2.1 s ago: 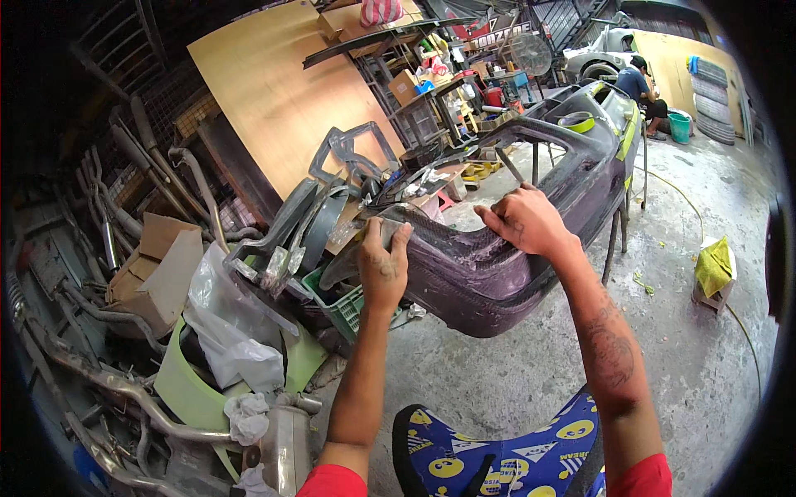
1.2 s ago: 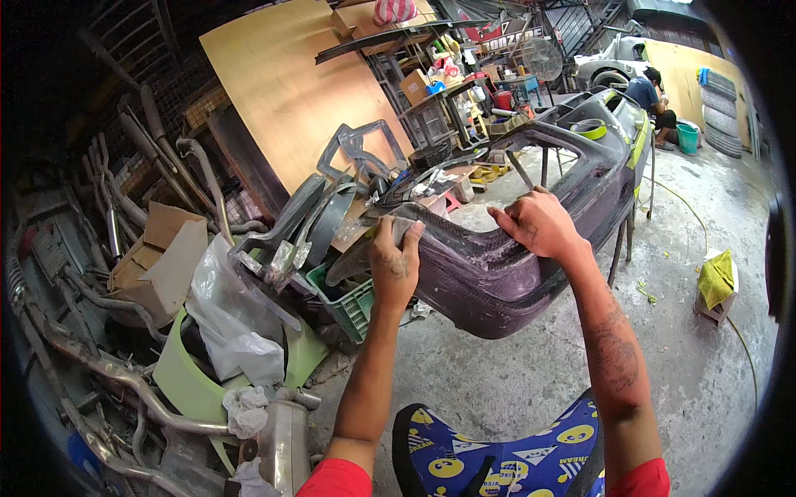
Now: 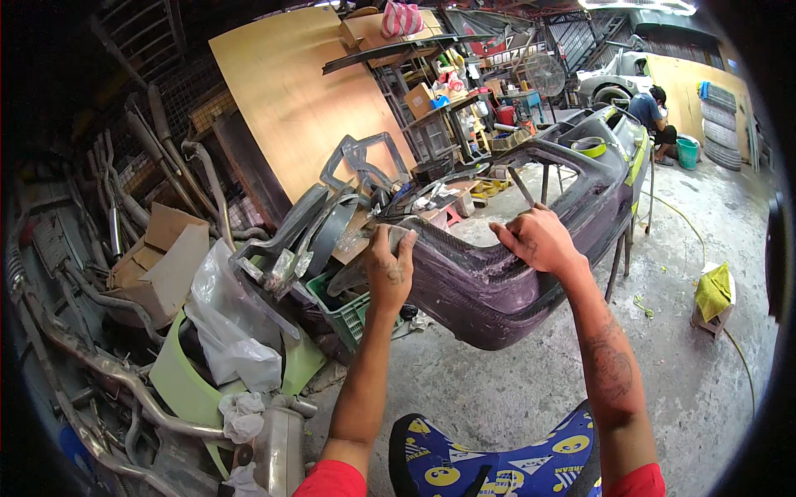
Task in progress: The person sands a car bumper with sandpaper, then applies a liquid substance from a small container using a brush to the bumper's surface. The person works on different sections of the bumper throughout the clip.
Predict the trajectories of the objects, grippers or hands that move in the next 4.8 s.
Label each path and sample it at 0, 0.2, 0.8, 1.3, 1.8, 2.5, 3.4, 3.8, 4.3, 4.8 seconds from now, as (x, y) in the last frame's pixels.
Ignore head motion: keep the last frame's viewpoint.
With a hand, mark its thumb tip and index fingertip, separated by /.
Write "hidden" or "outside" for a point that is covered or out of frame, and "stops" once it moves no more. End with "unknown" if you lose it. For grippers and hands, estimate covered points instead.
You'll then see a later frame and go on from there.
small piece of gray sandpaper: (397, 237) (397, 237) (392, 230) (403, 238) (402, 238) (389, 232) (390, 227) (393, 225) (380, 227) (387, 227)
left hand: (412, 231)/(398, 233) (409, 229)/(395, 233) (407, 224)/(396, 227) (418, 233)/(402, 233) (416, 234)/(404, 234) (403, 228)/(391, 231) (403, 227)/(391, 227) (404, 226)/(395, 226) (393, 224)/(381, 226) (405, 226)/(395, 228)

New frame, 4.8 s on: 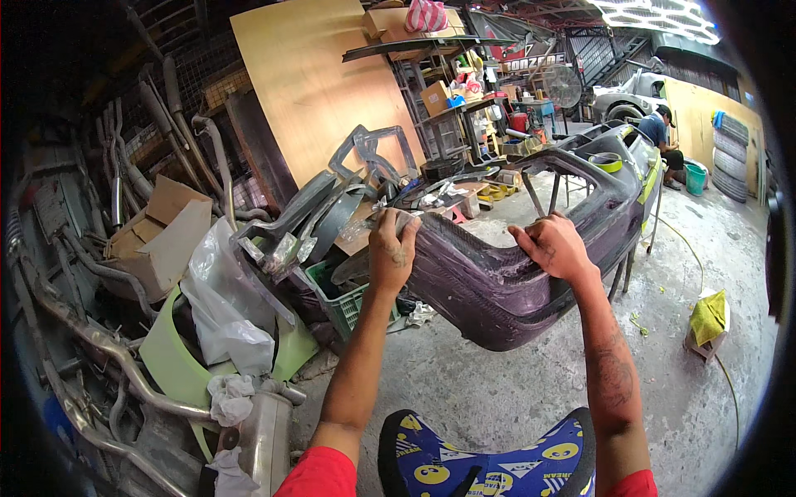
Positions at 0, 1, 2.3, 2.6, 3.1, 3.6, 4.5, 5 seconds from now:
small piece of gray sandpaper: (404, 221) (434, 231) (425, 238) (426, 240) (447, 254) (458, 261) (455, 256) (432, 250)
left hand: (422, 223)/(411, 223) (441, 239)/(436, 232) (432, 241)/(433, 231) (416, 244)/(437, 236) (435, 256)/(456, 249) (445, 261)/(467, 255) (445, 260)/(464, 252) (451, 240)/(437, 237)

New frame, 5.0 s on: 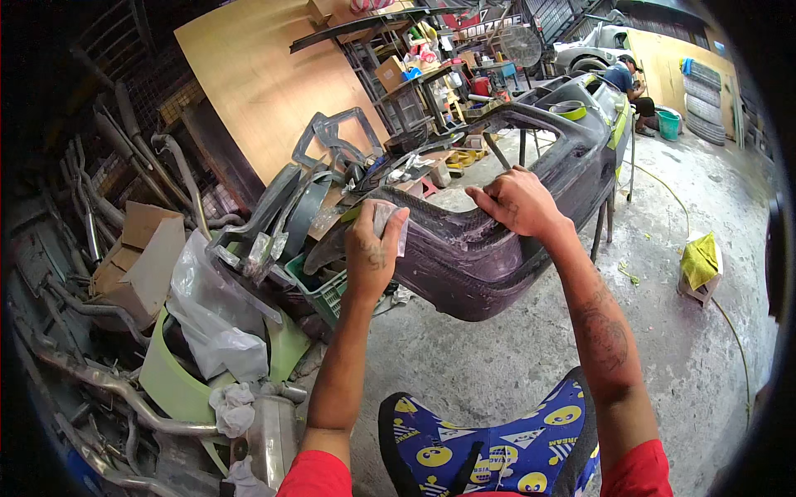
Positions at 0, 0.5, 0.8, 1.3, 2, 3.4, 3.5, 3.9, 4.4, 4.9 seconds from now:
small piece of gray sandpaper: (389, 224) (407, 226) (410, 227) (421, 233) (428, 243) (407, 224) (447, 243) (412, 224) (428, 234) (384, 211)
left hand: (408, 210)/(393, 209) (423, 221)/(413, 219) (426, 222)/(415, 222) (438, 226)/(428, 225) (443, 232)/(434, 232) (427, 217)/(419, 218) (450, 235)/(444, 236) (428, 220)/(420, 222) (443, 226)/(435, 228) (401, 205)/(393, 207)
right hand: (474, 194)/(497, 207) (473, 196)/(501, 210) (472, 193)/(501, 209) (473, 193)/(501, 209) (471, 193)/(496, 207) (479, 191)/(509, 206) (478, 194)/(507, 208) (475, 193)/(497, 205) (480, 194)/(515, 210) (473, 192)/(505, 206)

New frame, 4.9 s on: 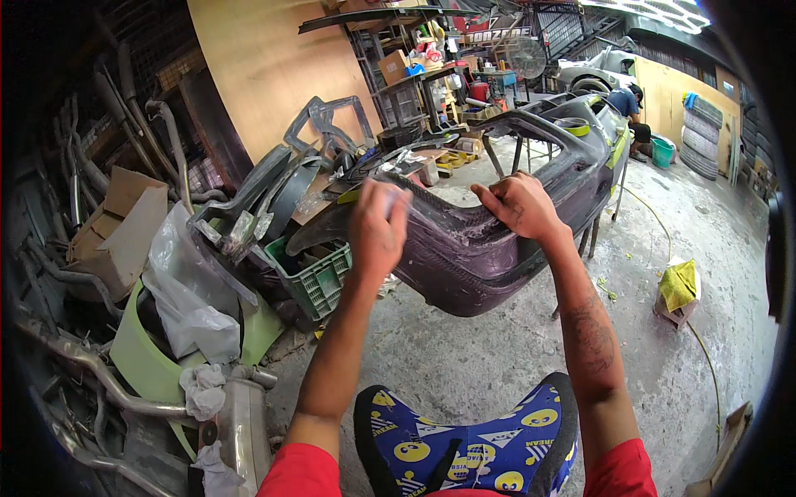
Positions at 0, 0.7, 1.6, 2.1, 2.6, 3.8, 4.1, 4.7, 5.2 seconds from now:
small piece of gray sandpaper: (389, 199) (340, 195) (430, 397) (328, 441) (335, 476) hidden hidden hidden hidden
left hand: (408, 195)/(399, 196) (350, 179)/(344, 185) (433, 390)/(434, 393) (328, 429)/(326, 434) (344, 473)/(351, 485) outside (425, 483)/(416, 494) (573, 138)/(572, 149) (577, 145)/(574, 157)

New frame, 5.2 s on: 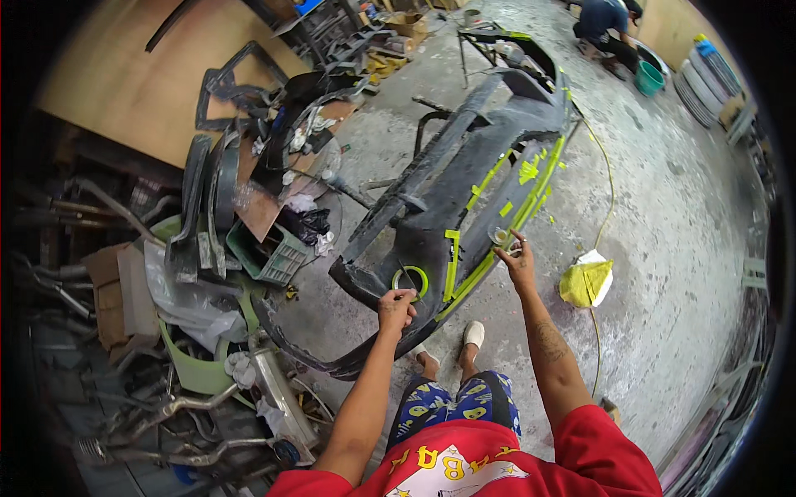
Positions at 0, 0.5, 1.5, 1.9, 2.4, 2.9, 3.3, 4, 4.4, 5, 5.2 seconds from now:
thin metal applicator blade: (407, 280) (413, 284) (283, 433) (247, 416) (243, 387) (256, 387) (272, 386) (291, 391) (295, 386) (286, 371) (281, 365)
small clear plastic cup: (501, 236) (509, 243) (340, 394) (315, 424) (313, 405) (305, 412) (307, 398) (316, 395) (313, 392) (306, 382) (303, 381)
left hand: (414, 291)/(412, 294) (419, 287)/(421, 294) (283, 437)/(288, 434) (244, 426)/(247, 421) (230, 397)/(234, 393) (244, 384)/(245, 380) (260, 384)/(261, 379) (287, 391)/(288, 388) (290, 389)/(293, 385) (275, 371)/(279, 368) (267, 363)/(270, 360)
right hand: (494, 251)/(509, 232) (502, 243)/(510, 230) (356, 395)/(359, 380) (327, 422)/(330, 410) (318, 409)/(326, 399) (309, 410)/(319, 405) (311, 397)/(321, 394) (319, 394)/(328, 393) (318, 391)/(326, 391) (312, 385)/(321, 384) (308, 383)/(318, 382)

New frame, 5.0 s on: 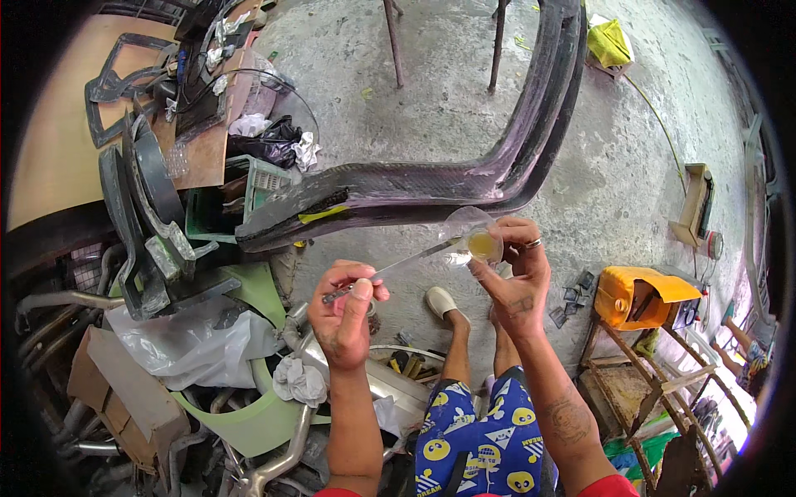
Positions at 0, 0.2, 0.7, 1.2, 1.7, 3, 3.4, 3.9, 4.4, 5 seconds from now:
thin metal applicator blade: (392, 267) (367, 262) (348, 238) (351, 234) (356, 232) (375, 224) (374, 226) (350, 229) (351, 245) (387, 282)
small clear plastic cup: (473, 239) (467, 237) (487, 254) (492, 263) (492, 261) (499, 269) (502, 269) (500, 266) (493, 258) (468, 249)
left hand: (364, 289)/(366, 274) (331, 285)/(333, 270) (310, 260)/(314, 245) (311, 251)/(318, 238) (309, 248)/(320, 242) (332, 257)/(341, 249) (333, 259)/(343, 252) (318, 266)/(327, 259) (310, 285)/(317, 276) (366, 301)/(367, 288)
right hand: (468, 261)/(492, 236) (461, 260)/(485, 233) (481, 274)/(504, 243) (488, 282)/(508, 252) (486, 283)/(506, 252) (494, 290)/(513, 259) (498, 288)/(516, 257) (497, 287)/(515, 254) (490, 282)/(506, 248) (459, 266)/(480, 238)

